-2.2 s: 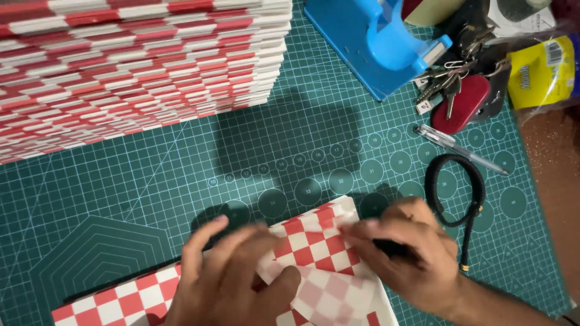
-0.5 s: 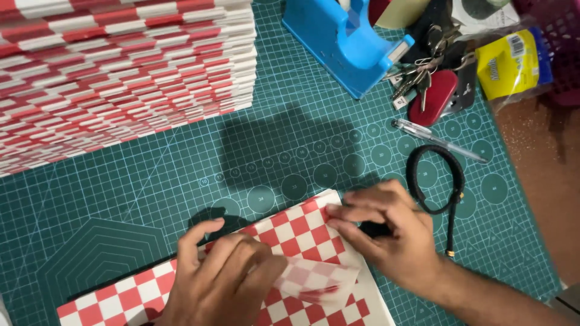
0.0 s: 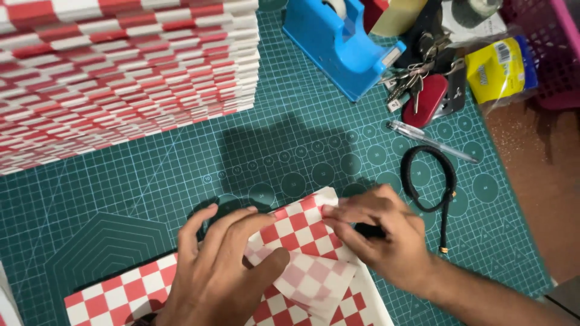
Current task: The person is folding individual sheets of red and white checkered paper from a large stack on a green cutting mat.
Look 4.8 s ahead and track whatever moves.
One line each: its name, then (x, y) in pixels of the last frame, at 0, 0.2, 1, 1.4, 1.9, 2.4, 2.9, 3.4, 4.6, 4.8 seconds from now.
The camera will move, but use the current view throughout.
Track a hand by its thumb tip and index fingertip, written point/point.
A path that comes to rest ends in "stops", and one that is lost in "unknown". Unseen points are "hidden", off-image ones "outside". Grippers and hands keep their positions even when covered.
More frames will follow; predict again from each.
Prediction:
bundle of red and white checkered paper sheets: (285, 297) (284, 296) (283, 302) (281, 309) stops
left hand: (269, 256)/(279, 254) (263, 251)/(277, 258) (263, 253)/(265, 252) (268, 242)/(276, 262) (265, 245)/(276, 260) (260, 244)/(275, 256) (266, 245)/(276, 257) (267, 246)/(275, 262) (260, 251)/(277, 256) (262, 248)/(275, 262)
right hand: (333, 223)/(344, 207) (343, 235)/(359, 217) (333, 230)/(339, 214) (331, 225)/(347, 201) (332, 225)/(344, 202) (330, 225)/(343, 200) (331, 225)/(342, 201) (332, 219)/(345, 198) (359, 220)/(364, 215) (333, 223)/(348, 198)

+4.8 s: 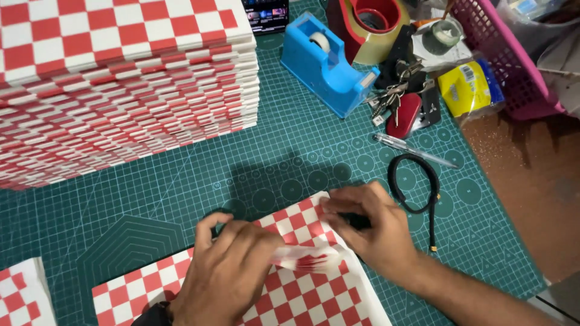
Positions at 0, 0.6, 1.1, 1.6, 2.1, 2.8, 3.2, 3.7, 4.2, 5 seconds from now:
bundle of red and white checkered paper sheets: (276, 295) (277, 291) (296, 268) (299, 230) (270, 298) (274, 289) (279, 282) (284, 273) (280, 277) (278, 280)
right hand: (327, 220)/(338, 197) (327, 223)/(333, 200) (338, 222)/(345, 202) (328, 206)/(332, 192) (325, 213)/(332, 195) (329, 216)/(337, 194) (336, 222)/(349, 202) (328, 224)/(334, 209) (324, 222)/(330, 207) (331, 219)/(336, 199)

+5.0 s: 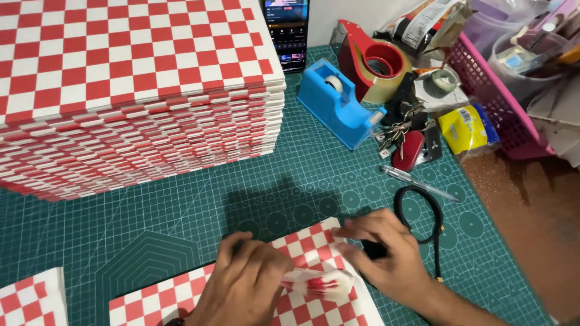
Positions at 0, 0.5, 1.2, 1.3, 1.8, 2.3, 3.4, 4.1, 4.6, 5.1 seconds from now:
left hand: (263, 274)/(284, 270) (277, 265)/(286, 270) (264, 267)/(287, 271) (266, 267)/(288, 273) (274, 267)/(289, 270) (277, 268)/(290, 268) (274, 268)/(289, 271) (273, 270)/(285, 272) (271, 271)/(285, 277) (267, 269)/(283, 277)
right hand: (339, 247)/(344, 228) (345, 246)/(349, 233) (332, 246)/(337, 229) (334, 245)/(337, 234) (333, 246)/(337, 232) (333, 245)/(340, 226) (333, 246)/(340, 225) (335, 243)/(338, 231) (335, 253)/(342, 240) (332, 247)/(336, 235)

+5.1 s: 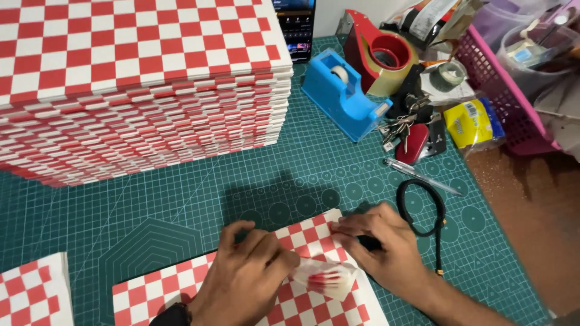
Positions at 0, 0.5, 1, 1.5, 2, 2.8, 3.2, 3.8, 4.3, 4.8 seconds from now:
left hand: (271, 258)/(287, 266) (275, 256)/(287, 263) (273, 251)/(283, 261) (277, 260)/(287, 267) (279, 257)/(294, 263) (280, 261)/(295, 264) (273, 257)/(295, 257) (278, 255)/(292, 257) (266, 255)/(289, 261) (274, 253)/(291, 264)
right hand: (335, 237)/(340, 225) (337, 240)/(341, 227) (356, 238)/(360, 232) (344, 243)/(345, 234) (336, 240)/(340, 216) (338, 245)/(343, 226) (333, 239)/(341, 206) (335, 239)/(341, 205) (339, 240)/(345, 210) (348, 241)/(350, 229)

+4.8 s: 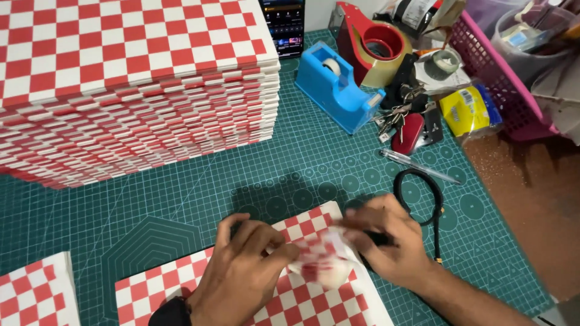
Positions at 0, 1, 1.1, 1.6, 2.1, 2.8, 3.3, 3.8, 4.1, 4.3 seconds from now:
bundle of red and white checkered paper sheets: (283, 297) (282, 297) (282, 297) (282, 301) (283, 299) (287, 298) (301, 288) (295, 289) (286, 291) (283, 294)
right hand: (343, 234)/(345, 221) (332, 239)/(344, 224) (340, 238)/(351, 227) (338, 241)/(349, 227) (334, 246)/(341, 232) (340, 228)/(343, 203) (344, 226)/(347, 208) (344, 234)/(346, 228) (335, 226)/(336, 206) (335, 236)/(339, 223)

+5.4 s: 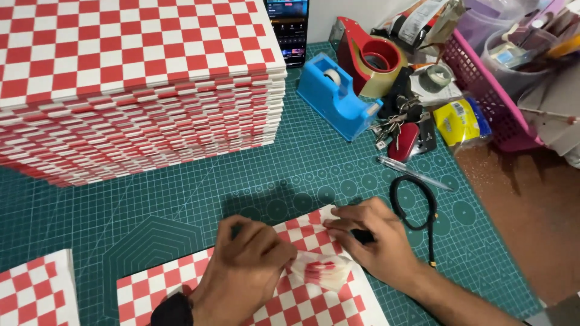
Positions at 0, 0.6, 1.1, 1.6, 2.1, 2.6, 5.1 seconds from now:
bundle of red and white checkered paper sheets: (283, 297) (276, 315) (254, 325) outside outside outside outside
bundle of red and white checkered paper sheets: hidden (303, 234) (303, 234) (303, 234) (303, 234) (254, 284) outside
left hand: (276, 247)/(284, 259) (285, 269)/(289, 251) (287, 300)/(306, 288) outside (205, 316)/(222, 295) (188, 319)/(216, 287) unknown
right hand: (334, 233)/(334, 215) (355, 298)/(364, 223) (345, 319)/(331, 283) outside/(363, 319) outside outside (406, 298)/(390, 270)

